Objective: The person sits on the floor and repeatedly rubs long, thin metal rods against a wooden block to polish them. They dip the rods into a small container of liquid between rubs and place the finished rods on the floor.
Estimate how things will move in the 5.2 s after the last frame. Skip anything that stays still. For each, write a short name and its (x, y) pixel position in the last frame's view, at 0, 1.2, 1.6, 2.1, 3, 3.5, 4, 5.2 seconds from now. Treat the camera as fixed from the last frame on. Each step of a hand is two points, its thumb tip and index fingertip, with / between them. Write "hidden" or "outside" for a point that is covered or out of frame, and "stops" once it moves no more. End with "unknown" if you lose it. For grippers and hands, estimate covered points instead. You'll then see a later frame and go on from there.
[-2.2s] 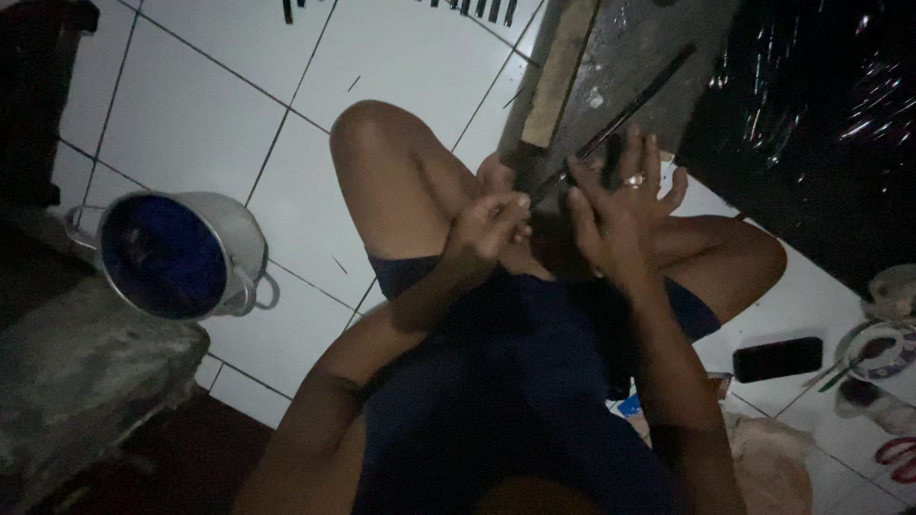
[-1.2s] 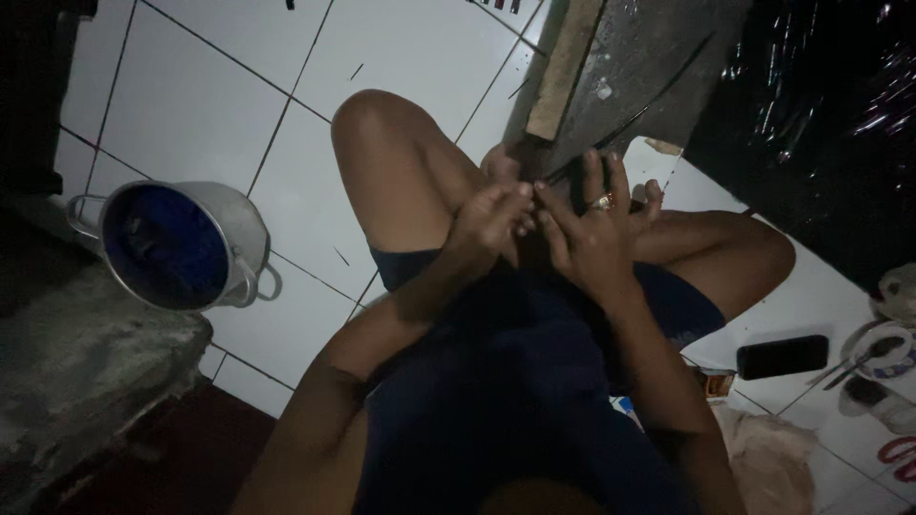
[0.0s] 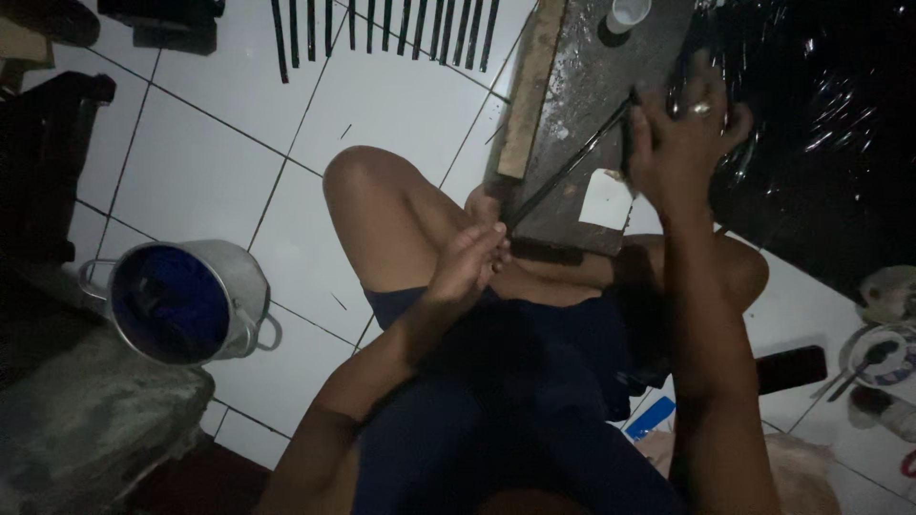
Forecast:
thin black rod with tapered end: (575, 157) (284, 196) (261, 190) (257, 175) (274, 183) stops
left hand: (497, 229)/(504, 242) (301, 245)/(305, 249) (258, 240)/(267, 234) (268, 234)/(283, 241) (371, 160)/(397, 187) (406, 177)/(431, 206) (446, 175)/(461, 203) (531, 245)/(537, 238)
right hand: (637, 116)/(637, 94) (590, 175)/(614, 139) (581, 176)/(615, 144) (713, 155)/(779, 131) (769, 172)/(838, 137) (764, 145)/(836, 92) (774, 135)/(835, 85) (672, 99)/(716, 39)

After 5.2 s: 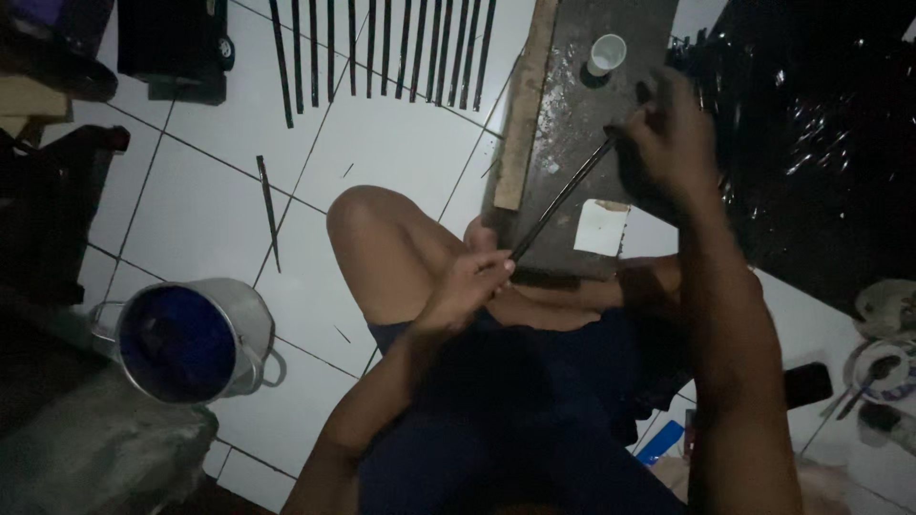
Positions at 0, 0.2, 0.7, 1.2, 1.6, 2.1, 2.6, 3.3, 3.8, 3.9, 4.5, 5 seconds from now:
thin black rod: (563, 196) (556, 195) (539, 208) (536, 209) (551, 193) (550, 194) (556, 183) (559, 182) (549, 188) (548, 187) (553, 186) (529, 190)
left hand: (509, 265)/(515, 258) (503, 269)/(509, 265) (496, 271)/(504, 282) (488, 267)/(503, 274) (491, 264)/(505, 268) (492, 261)/(504, 268) (492, 259)/(505, 267) (498, 261)/(509, 264) (494, 262)/(510, 263) (494, 260)/(511, 262) (494, 256)/(510, 262) (478, 255)/(491, 255)
right hand: (624, 123)/(657, 69) (611, 120)/(643, 68) (589, 100)/(595, 78) (621, 75)/(619, 80) (655, 121)/(635, 135) (628, 133)/(615, 144) (549, 234)/(545, 223) (535, 251)/(526, 233) (526, 265)/(514, 247) (527, 267)/(515, 247) (521, 267)/(509, 248) (540, 271)/(529, 248)

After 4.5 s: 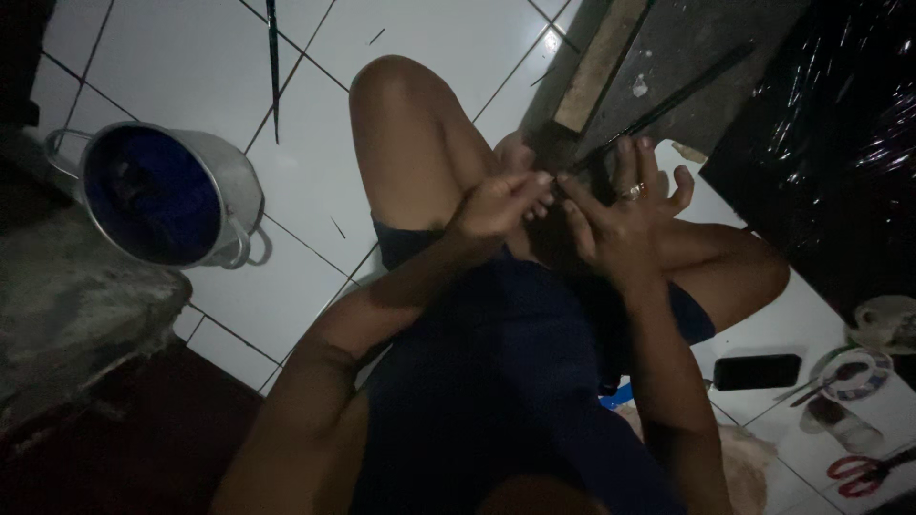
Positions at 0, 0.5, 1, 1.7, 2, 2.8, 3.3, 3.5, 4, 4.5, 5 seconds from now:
thin black rod: (654, 113) (635, 110) (310, 36) (292, 84) (300, 77) (274, 70) (292, 61) stops
thin black rod: hidden hidden hidden hidden hidden hidden hidden hidden hidden (651, 196) (609, 130)
left hand: (540, 179)/(551, 190) (530, 174)/(542, 177) (288, 103)/(301, 92) (291, 159)/(297, 161) (299, 155)/(300, 157) (284, 151)/(289, 151) (279, 136)/(294, 149) (271, 99)/(296, 111) (598, 198)/(632, 157) (587, 227)/(608, 218) (540, 195)/(546, 210)
right hand: (571, 200)/(566, 175) (592, 209)/(589, 180) (612, 197)/(620, 174) (609, 201)/(625, 172) (616, 202)/(633, 176) (744, 152)/(799, 124) (803, 132)/(890, 104) (806, 125)/(897, 103) (780, 235)/(848, 195) (659, 212)/(735, 132) (690, 67)/(798, 4)

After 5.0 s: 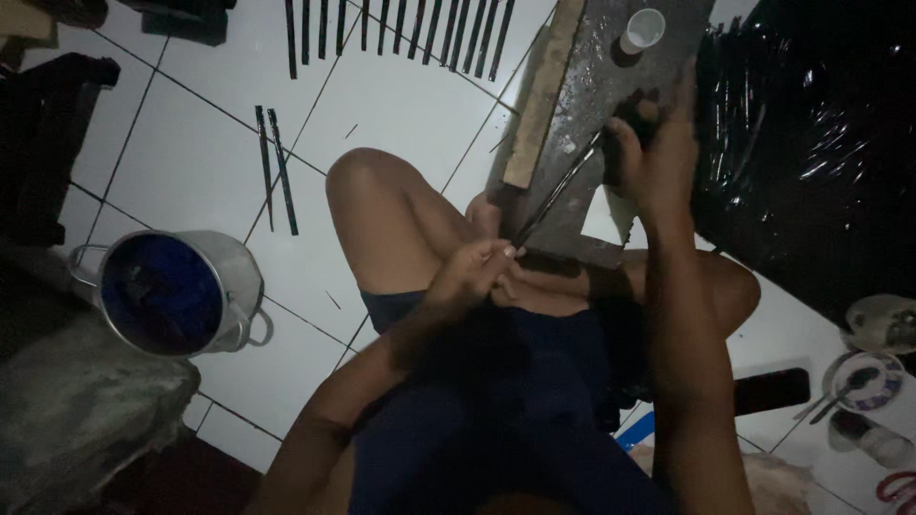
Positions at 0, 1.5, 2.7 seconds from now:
thin black rod: (560, 187) (563, 179) (573, 167)
left hand: (510, 252)/(521, 264) (502, 238)/(514, 246) (502, 240)/(511, 259)
right hand: (617, 127)/(690, 68) (638, 66)/(652, 42) (665, 101)/(640, 101)

